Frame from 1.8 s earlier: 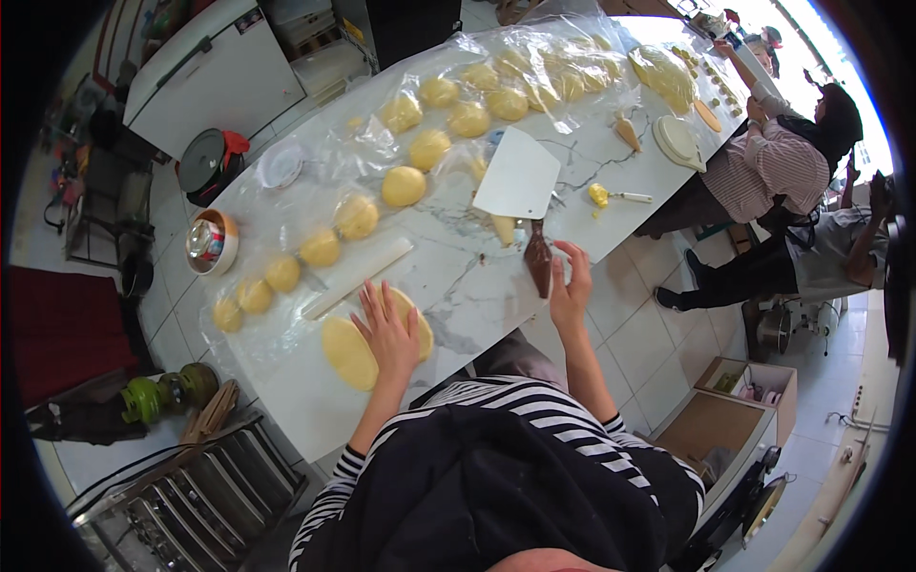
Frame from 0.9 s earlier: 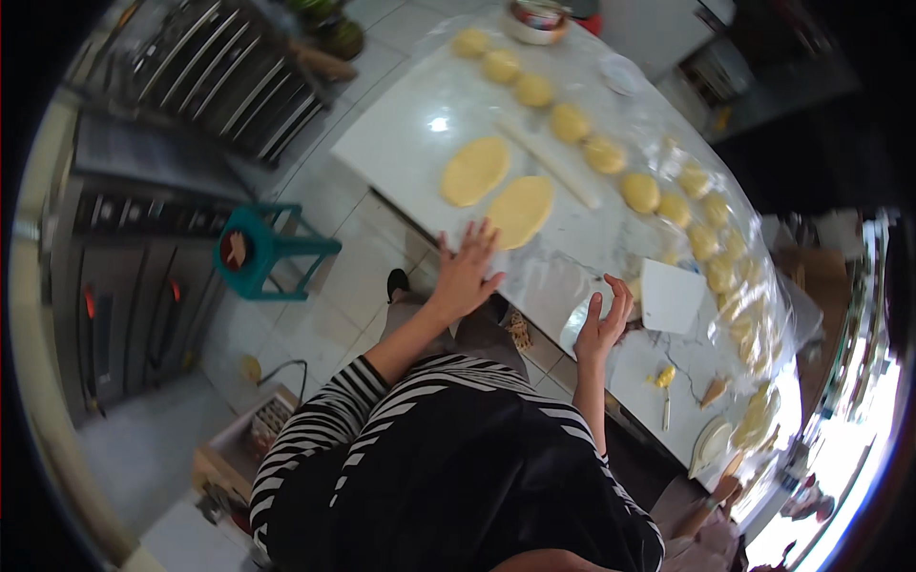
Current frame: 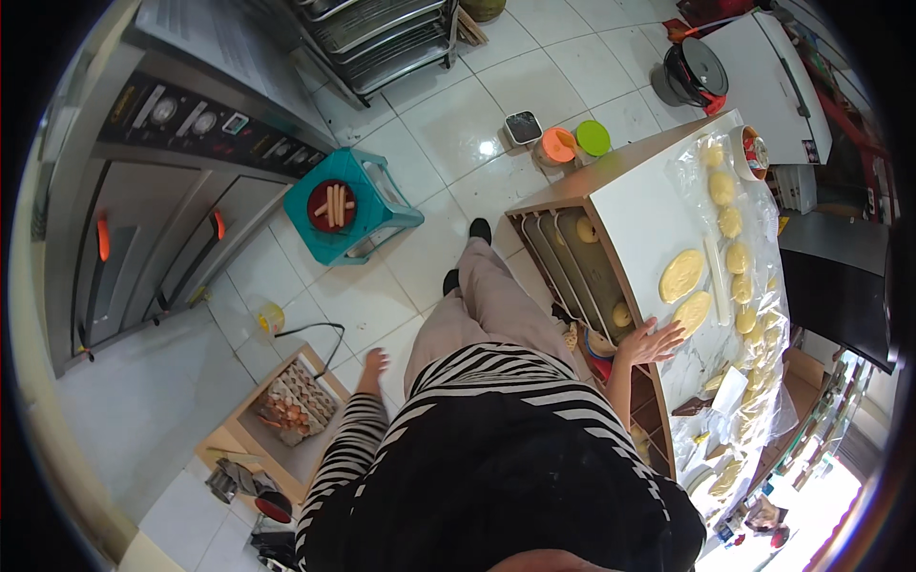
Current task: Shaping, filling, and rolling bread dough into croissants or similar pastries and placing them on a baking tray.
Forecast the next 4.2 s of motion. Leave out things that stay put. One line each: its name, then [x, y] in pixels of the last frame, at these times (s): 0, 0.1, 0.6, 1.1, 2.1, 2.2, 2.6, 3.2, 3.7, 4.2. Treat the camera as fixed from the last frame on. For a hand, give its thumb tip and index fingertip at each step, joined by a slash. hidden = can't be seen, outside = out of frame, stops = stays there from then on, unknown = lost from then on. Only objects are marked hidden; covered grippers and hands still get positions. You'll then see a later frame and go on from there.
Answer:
piping bag of orange filling: [555, 149] [555, 149] [555, 149] [555, 149] [558, 149] [552, 117] [592, 82] [677, 301] [698, 346] [705, 284]
left hand: [378, 341]/[384, 342] [409, 316]/[414, 321] [398, 175]/[399, 179] [439, 131]/[439, 126] [444, 104]/[446, 106] [492, 85]/[493, 86] [626, 83]/[633, 84] [669, 365]/[679, 364] [701, 309]/[730, 291] [462, 151]/[462, 144]
right hand: [653, 312]/[680, 317] [655, 315]/[682, 321] [701, 223]/[718, 221] [555, 134]/[561, 142] [542, 136]/[557, 144] [538, 112]/[560, 120] [582, 79]/[616, 89] [700, 271]/[690, 257] [715, 337]/[697, 326] [720, 267]/[697, 276]

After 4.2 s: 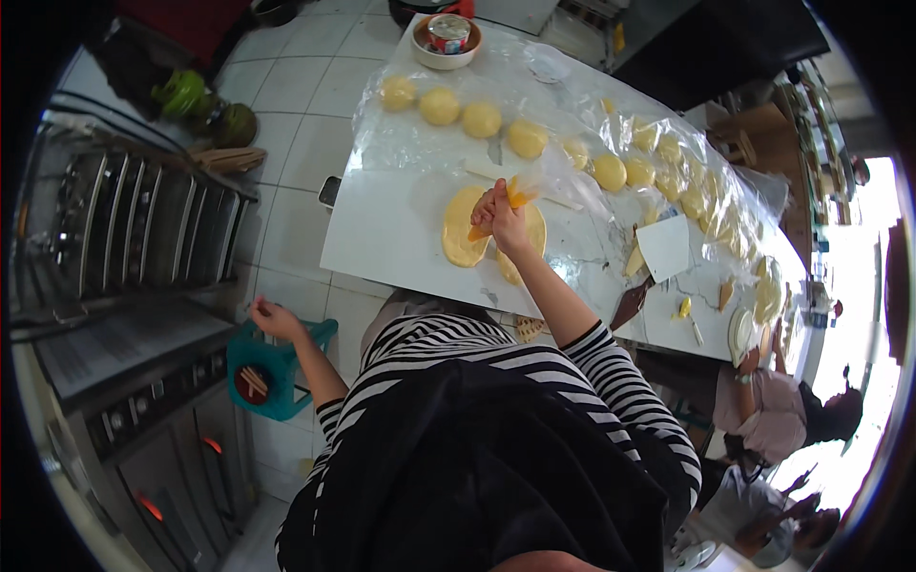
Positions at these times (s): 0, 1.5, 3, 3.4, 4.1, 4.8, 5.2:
piping bag of orange filling: [512, 202] [508, 182] [565, 232] [565, 216] [581, 208] [589, 244] [591, 237]
left hand: [263, 297]/[260, 292] [360, 332]/[362, 330] [364, 322]/[366, 320] [361, 323]/[363, 321] [360, 321]/[362, 319] [309, 294]/[294, 285] [405, 216]/[377, 196]
right hand: [502, 175]/[493, 205] [495, 160]/[492, 188] [561, 208]/[550, 233] [562, 192]/[551, 215] [581, 183]/[568, 206] [582, 234]/[601, 220] [609, 161]/[557, 138]

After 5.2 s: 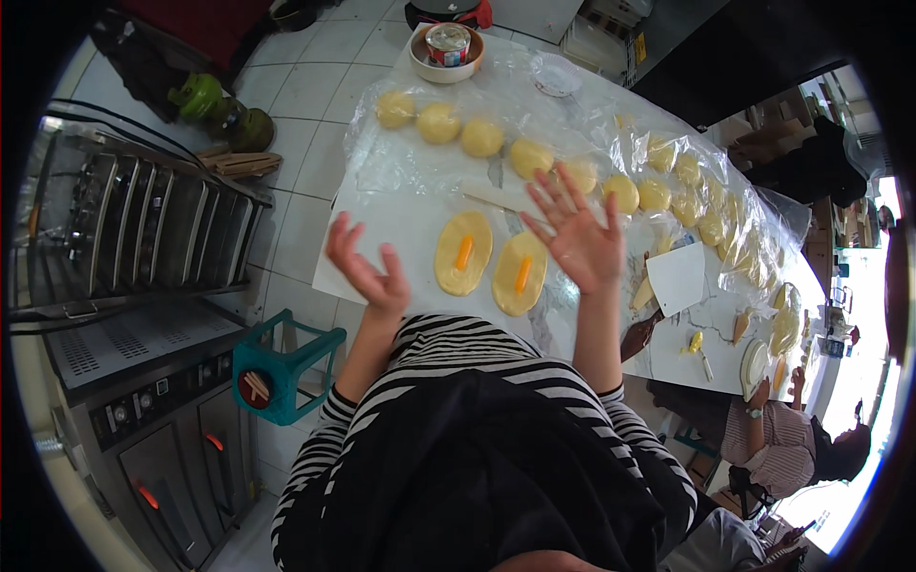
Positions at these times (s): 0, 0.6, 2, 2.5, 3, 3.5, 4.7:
left hand: [387, 244]/[358, 224] [339, 231]/[317, 200] [461, 285]/[432, 242] [457, 281]/[437, 273] [459, 276]/[440, 251] [422, 258]/[409, 226] [438, 263]/[439, 252]
right hand: [612, 187]/[557, 161] [396, 220]/[335, 250] [491, 243]/[453, 218] [483, 222]/[462, 217] [477, 225]/[465, 219] [486, 220]/[478, 214] [475, 248]/[476, 243]

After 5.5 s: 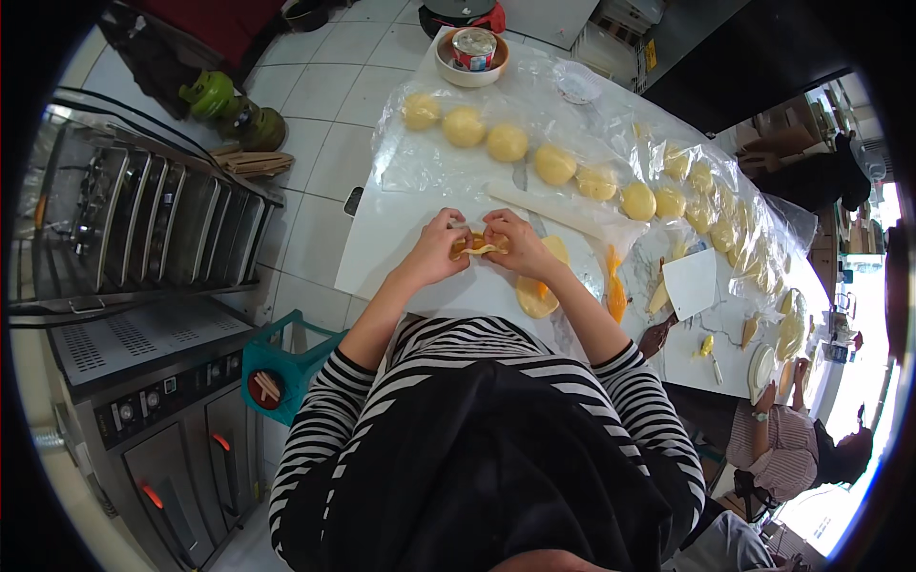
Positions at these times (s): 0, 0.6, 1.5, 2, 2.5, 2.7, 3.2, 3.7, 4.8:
left hand: [462, 257]/[466, 243] [465, 254]/[474, 241] [478, 247]/[478, 234] [486, 248]/[482, 241] [484, 247]/[481, 238] [473, 249]/[471, 237] [471, 245]/[470, 240] [470, 248]/[473, 241] [458, 245]/[459, 238]
right hand: [486, 252]/[490, 237] [492, 248]/[491, 239] [492, 244]/[495, 234] [501, 247]/[504, 239] [507, 249]/[507, 237] [508, 245]/[508, 236] [510, 246]/[509, 238] [492, 246]/[489, 237] [476, 245]/[476, 241]

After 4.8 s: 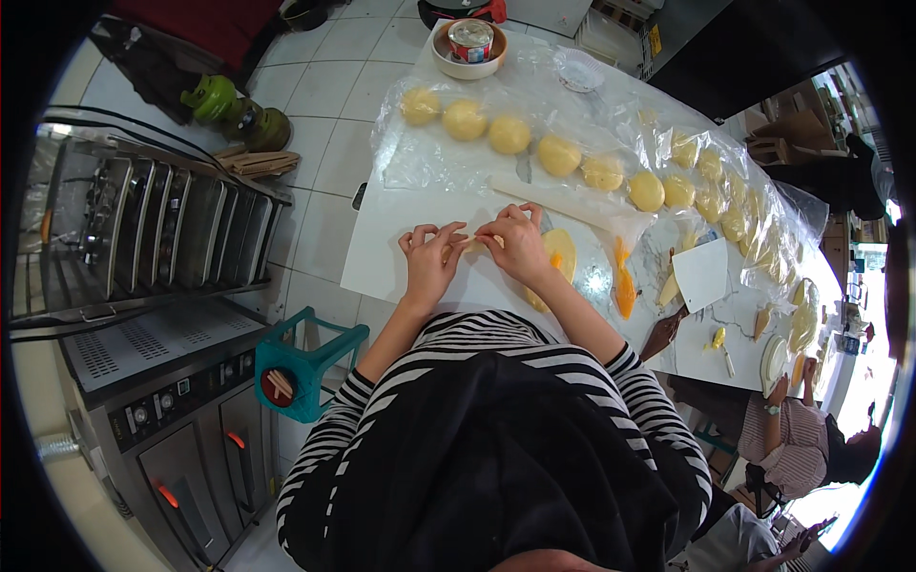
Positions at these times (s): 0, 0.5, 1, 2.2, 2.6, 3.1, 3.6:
flat oval of dough: [471, 245] [462, 244] [456, 244] [452, 246] [448, 245] stops
left hand: [463, 240]/[463, 233] [458, 243]/[453, 236] [452, 248]/[442, 240] [448, 243]/[446, 239] [444, 246]/[443, 241] [443, 245]/[440, 237] [438, 244]/[434, 240]
right hand: [481, 240]/[481, 236] [475, 237]/[473, 234] [467, 239]/[464, 230] [461, 241]/[461, 235] [457, 243]/[455, 238] [454, 239]/[451, 231] [449, 241]/[449, 237]

